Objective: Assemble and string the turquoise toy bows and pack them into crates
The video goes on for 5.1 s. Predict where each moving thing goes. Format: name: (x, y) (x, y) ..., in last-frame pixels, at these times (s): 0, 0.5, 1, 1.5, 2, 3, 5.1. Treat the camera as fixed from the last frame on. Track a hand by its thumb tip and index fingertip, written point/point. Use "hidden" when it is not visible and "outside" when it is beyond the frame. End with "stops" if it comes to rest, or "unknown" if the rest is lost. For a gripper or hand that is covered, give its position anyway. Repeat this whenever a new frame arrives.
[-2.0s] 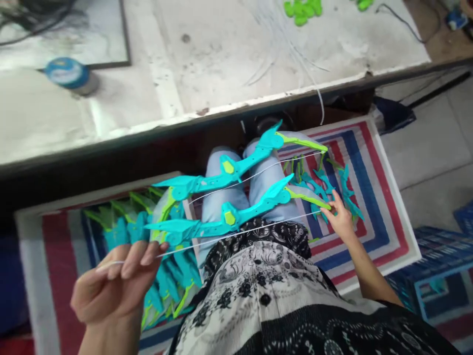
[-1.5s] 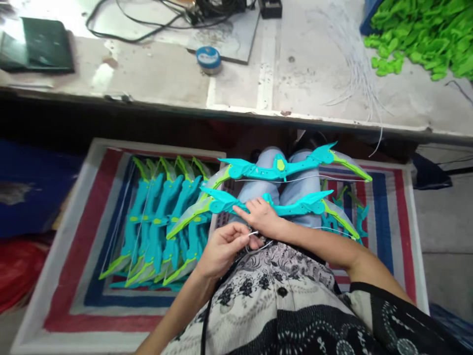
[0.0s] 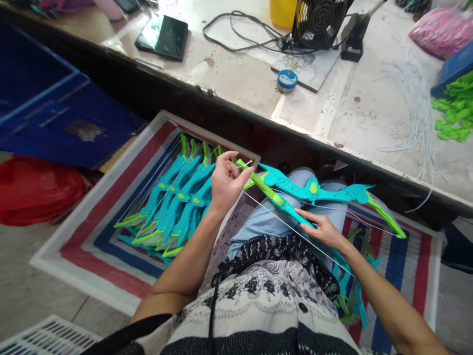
turquoise toy bow with green tips: (309, 225) (313, 241) (308, 246) (282, 208) (284, 209) (290, 252) (314, 231)
white bowstring: (294, 236) (286, 249) (283, 236) (273, 237) (282, 244) (287, 247) (288, 252)
left hand: (249, 167)/(242, 159) (238, 184)/(236, 179) (241, 186)/(245, 185) (228, 178)/(228, 182) (230, 176)/(229, 180) (243, 182)/(247, 181) (314, 183)/(298, 188)
right hand: (301, 225)/(292, 210) (253, 184)/(247, 178) (267, 146)/(270, 150) (233, 184)/(234, 189) (236, 176)/(230, 179) (242, 182)/(238, 182) (297, 184)/(295, 180)

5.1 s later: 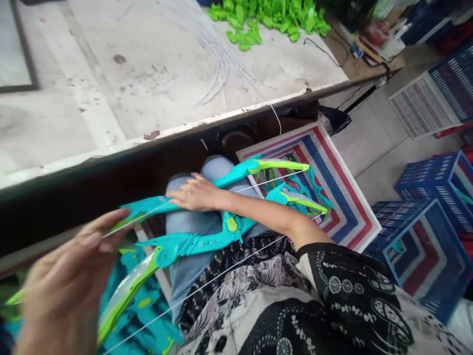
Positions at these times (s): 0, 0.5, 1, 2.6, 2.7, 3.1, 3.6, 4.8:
turquoise toy bow with green tips: (203, 192) (198, 190) (211, 186) (167, 237) (162, 244) (140, 248) (150, 244) (121, 264)
white bowstring: (211, 193) (214, 221) (189, 215) (168, 256) (159, 261) (159, 267) (136, 254) hidden
left hand: (125, 223)/(116, 248) (140, 241)/(124, 221) (10, 275)/(23, 279) (24, 279)/(18, 277) (21, 281)/(18, 278) (26, 276)/(26, 271) (13, 274)/(23, 261) outside
right hand: (171, 206)/(171, 199) (171, 211)/(168, 206) (184, 201)/(168, 195) (52, 251)/(29, 250) outside outside/(5, 286) outside outside

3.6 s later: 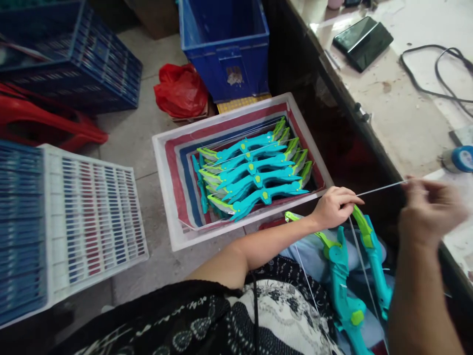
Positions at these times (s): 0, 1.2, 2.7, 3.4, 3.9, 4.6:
turquoise toy bow with green tips: (356, 318) (356, 318) (356, 318) (373, 327) (334, 310) (343, 307)
turquoise toy bow with green tips: (384, 296) (396, 303) (405, 308) (395, 295) (367, 289) (369, 282)
white bowstring: (313, 296) (313, 296) (313, 296) (349, 309) (354, 276) (380, 295)
white bowstring: (364, 271) hidden (344, 257) (388, 221) (401, 269) (405, 279)
left hand: (354, 201)/(361, 205) (353, 193)/(349, 196) (302, 185)/(304, 181) (364, 289)/(368, 295) (325, 289)/(331, 276) (336, 284)/(342, 279)
right hand: (405, 181)/(399, 182) (353, 199)/(351, 190) (371, 245)/(369, 236) (391, 301)/(385, 281) (394, 267)/(389, 268) (367, 294)/(379, 278)

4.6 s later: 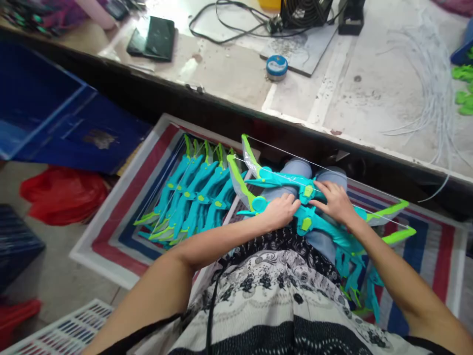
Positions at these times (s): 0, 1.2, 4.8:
turquoise toy bow with green tips: (305, 223) (171, 218) hidden
turquoise toy bow with green tips: (308, 190) (175, 201) hidden
white bowstring: (318, 192) (160, 191) hidden
white bowstring: (321, 168) (166, 178) hidden
left hand: (290, 213)/(294, 206) (166, 224)/(166, 213) unknown
right hand: (310, 199)/(313, 182) (262, 151)/(253, 143) (337, 234)/(338, 230)

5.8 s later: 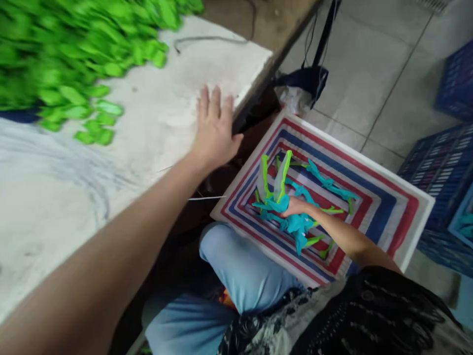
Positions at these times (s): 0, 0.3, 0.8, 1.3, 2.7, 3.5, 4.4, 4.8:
turquoise toy bow with green tips: (296, 219) (285, 261) (200, 338) outside (175, 319) (184, 301) (182, 298) (187, 295)
turquoise toy bow with green tips: (288, 233) (269, 288) (254, 304) (244, 324) stops
small green plastic cap: hidden hidden hidden hidden (187, 300) (195, 293) (188, 304) (189, 296)
left hand: (244, 138)/(229, 98) outside/(166, 327) outside outside (173, 313)/(185, 287) (176, 311)/(185, 272) (172, 305)/(182, 273) (188, 345)/(198, 317)

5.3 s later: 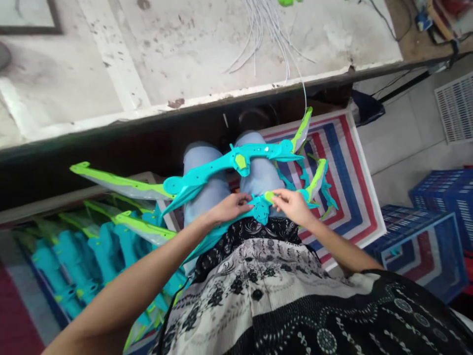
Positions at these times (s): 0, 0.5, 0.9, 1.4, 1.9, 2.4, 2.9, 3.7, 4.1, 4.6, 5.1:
turquoise toy bow with green tips: (240, 159) (240, 159) (240, 159) (240, 159) (236, 164) (237, 171) stops
turquoise toy bow with green tips: (261, 209) (256, 201) (257, 200) (259, 202) (252, 207) (244, 207) stops
small green plastic cap: (269, 196) (259, 204) (258, 207) (259, 206) (252, 208) hidden hidden hidden hidden hidden hidden
small green plastic cap: hidden hidden hidden hidden hidden hidden outside (239, 170) (243, 176) (240, 172) (238, 169)
left hand: (255, 205)/(253, 203) (256, 201)/(248, 202) (261, 202)/(248, 202) (252, 206)/(244, 191) (236, 218)/(237, 213) (231, 190)/(231, 189) (241, 167)/(235, 163) (235, 162)/(237, 168) (244, 163)/(238, 167) (242, 159)/(237, 166) (236, 152)/(233, 166)
right hand: (271, 194)/(268, 192) (257, 207)/(260, 204) (255, 211)/(262, 190) (268, 189)/(265, 180) (250, 161)/(245, 156) (265, 51)/(261, 62) outside (239, 166)/(231, 167) (242, 171)/(237, 159) (238, 177)/(237, 166) (240, 174)/(234, 168)

